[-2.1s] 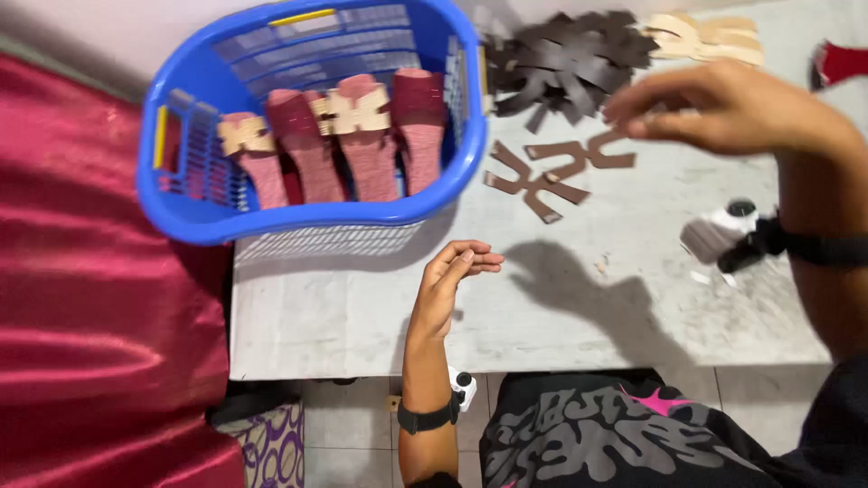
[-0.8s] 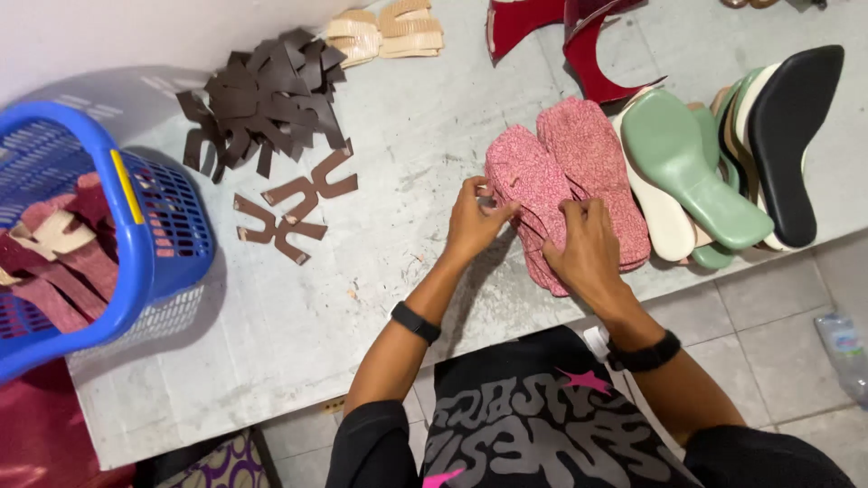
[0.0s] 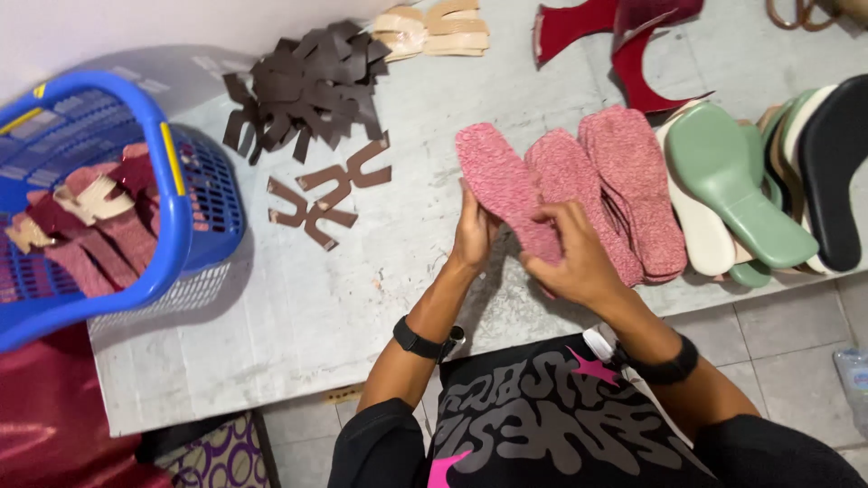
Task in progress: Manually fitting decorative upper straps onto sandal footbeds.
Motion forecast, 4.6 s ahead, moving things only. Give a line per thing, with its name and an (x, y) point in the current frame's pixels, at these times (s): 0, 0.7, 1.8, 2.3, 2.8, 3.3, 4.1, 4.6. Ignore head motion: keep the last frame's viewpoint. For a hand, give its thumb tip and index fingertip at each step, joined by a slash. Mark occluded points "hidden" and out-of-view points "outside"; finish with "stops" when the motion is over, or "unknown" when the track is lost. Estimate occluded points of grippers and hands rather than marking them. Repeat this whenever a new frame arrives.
pink patterned sandal footbed: (510, 194) (331, 265) (276, 268) (284, 247) (289, 247) (318, 238) (411, 242) (417, 264)
beige textured H-shaped strap: (429, 30) (429, 30) (429, 30) (398, 36) (376, 8) (362, 28) (409, 187) (425, 211)
left hand: (460, 183)/(501, 165) (291, 257)/(342, 209) (257, 252)/(294, 232) (271, 228)/(304, 216) (278, 224)/(312, 214) (308, 208)/(338, 194) (353, 217)/(407, 187) (399, 231)/(431, 225)
right hand: (529, 252)/(540, 213) (376, 305)/(370, 255) (411, 42)/(412, 29) (407, 51)/(404, 20) (400, 14)/(393, 6) (373, 48)/(371, 36) (431, 185)/(435, 184) (454, 218)/(450, 214)

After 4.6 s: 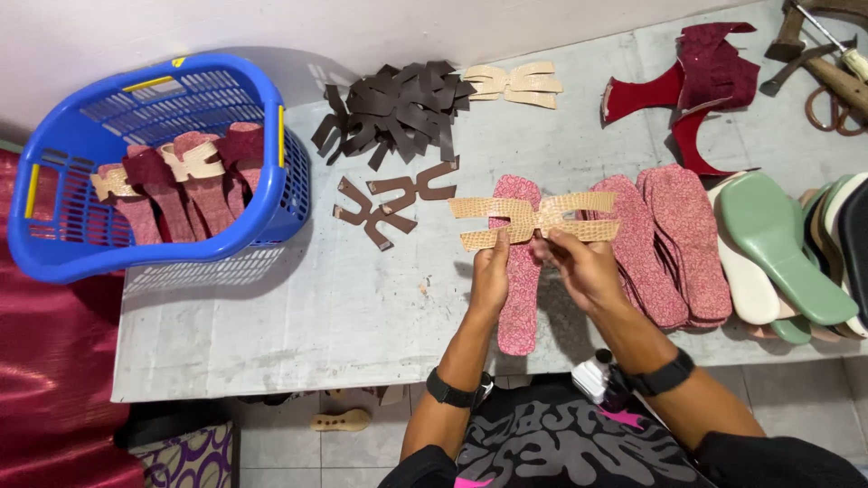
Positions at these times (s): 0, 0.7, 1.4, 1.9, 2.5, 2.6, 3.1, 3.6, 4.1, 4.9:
pink patterned sandal footbed: (518, 264) (519, 304) (524, 312) (526, 313) (536, 316) (535, 319) (540, 318) (530, 323) (521, 315) (522, 265)
beige textured H-shaped strap: (534, 220) (534, 263) (548, 272) (549, 278) (549, 281) (549, 282) (539, 269) (527, 276) (512, 269) (540, 263)
left hand: (503, 233)/(529, 237) (515, 279)/(516, 304) (535, 304)/(525, 280) (531, 307)/(490, 240) (505, 290)/(507, 260) (509, 284)/(511, 265) (507, 269)/(511, 258) (497, 280)/(500, 269) (481, 272)/(486, 264) (496, 270)/(502, 260)
right hand: (559, 232)/(552, 229) (540, 271)/(560, 227) (546, 278)/(557, 255) (545, 282)/(553, 262) (545, 285)/(549, 275) (542, 285)/(548, 277) (534, 266)/(538, 264) (521, 276)/(532, 274) (528, 279)/(521, 250) (553, 242)/(547, 211)

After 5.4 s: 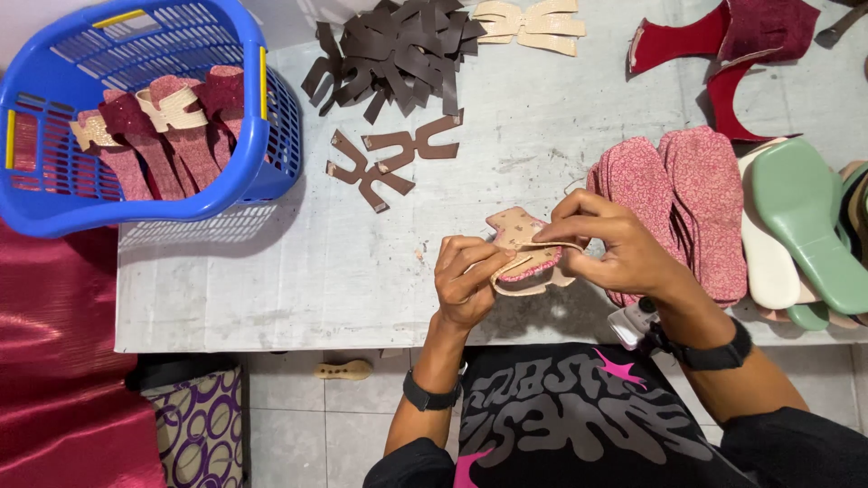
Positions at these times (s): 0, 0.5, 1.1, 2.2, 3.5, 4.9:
pink patterned sandal footbed: (523, 245) (533, 248) (530, 287) (525, 302) (517, 321) (512, 304)
beige textured H-shaped strap: (532, 275) (538, 269) (546, 268) (544, 282) (545, 300) (523, 284)
left hand: (497, 260)/(511, 251) (507, 247)/(518, 240) (520, 239)/(524, 238) (522, 254)/(524, 252) (527, 269)/(533, 264) (505, 280)/(507, 268)
right hand: (568, 259)/(539, 238) (555, 248)/(545, 236) (542, 243)/(535, 234) (540, 263)/(537, 258) (547, 281)/(543, 278) (526, 266)/(522, 263)

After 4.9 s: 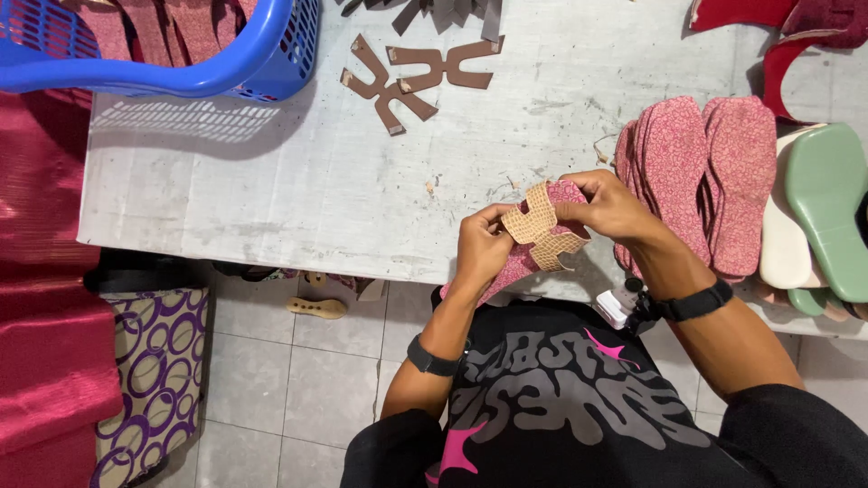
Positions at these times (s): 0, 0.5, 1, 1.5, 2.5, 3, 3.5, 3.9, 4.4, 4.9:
pink patterned sandal footbed: (526, 248) (522, 252) (552, 254) (560, 257) (520, 249) (437, 214) (391, 202) (392, 210) (410, 230) (452, 258)
beige textured H-shaped strap: (542, 229) (540, 231) (566, 224) (552, 244) (505, 229) (408, 181) (370, 174) (371, 187) (391, 212) (431, 242)
left hand: (524, 222)/(527, 211) (522, 226)/(526, 216) (519, 230)/(533, 204) (540, 216)/(539, 220) (485, 200)/(491, 208) (396, 161)/(402, 173) (355, 156)/(370, 165) (348, 174)/(368, 175) (369, 207)/(384, 203) (413, 230)/(429, 229)
right hand: (550, 210)/(545, 207) (549, 214)/(543, 209) (569, 195)/(564, 191) (544, 223)/(554, 212) (558, 157)/(557, 159) (441, 194)/(448, 162) (395, 177)/(401, 157) (397, 180)/(401, 168) (414, 201)/(414, 195) (453, 235)/(453, 229)

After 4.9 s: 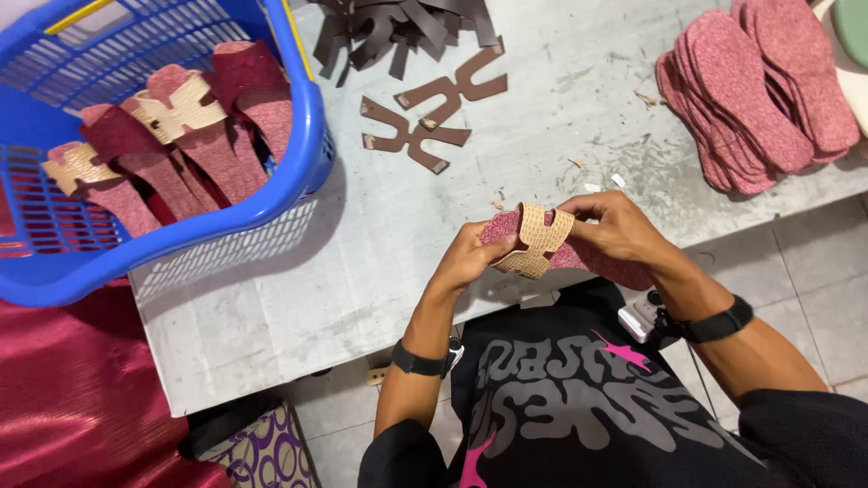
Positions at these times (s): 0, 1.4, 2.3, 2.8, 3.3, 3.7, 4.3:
pink patterned sandal footbed: (566, 248) (672, 229) (688, 212) (701, 204) (703, 199) (708, 183) (656, 194)
beige textured H-shaped strap: (536, 243) (629, 219) (656, 207) (663, 199) (661, 191) (676, 179) (628, 182)
left hand: (515, 238)/(524, 232) (616, 209)/(620, 202) (663, 191)/(658, 186) (651, 188)/(650, 173) (657, 176)/(656, 165) (677, 162)/(675, 151) (612, 169)/(612, 164)
right hand: (559, 226)/(551, 221) (641, 205)/(629, 215) (652, 204)/(662, 215) (678, 180)/(664, 194) (674, 181)/(666, 195) (678, 171)/(660, 169) (637, 173)/(623, 177)

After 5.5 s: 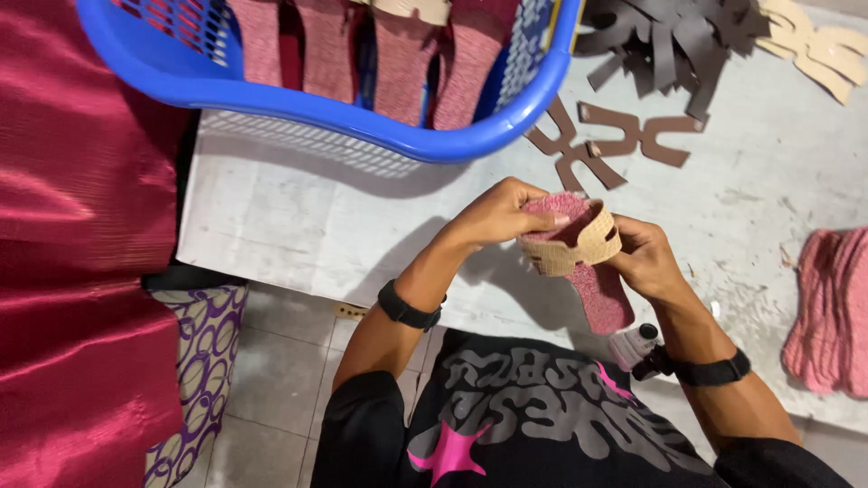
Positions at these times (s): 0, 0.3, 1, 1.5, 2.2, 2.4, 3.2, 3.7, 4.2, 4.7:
pink patterned sandal footbed: (583, 263) (557, 226) (488, 231) (436, 181) outside outside outside outside stops
beige textured H-shaped strap: (574, 248) (545, 209) (483, 207) (416, 129) outside outside outside outside stops
left hand: (561, 223)/(568, 215) (517, 181)/(522, 185) (478, 166)/(475, 168) (371, 80)/(394, 82) outside outside outside (282, 97)/(297, 98) (318, 187)/(337, 185) (442, 224)/(452, 225)
right hand: (589, 252)/(584, 232) (566, 212)/(559, 189) (497, 172)/(484, 143) (445, 96)/(411, 73) outside outside outside outside outside (783, 232)/(783, 211)

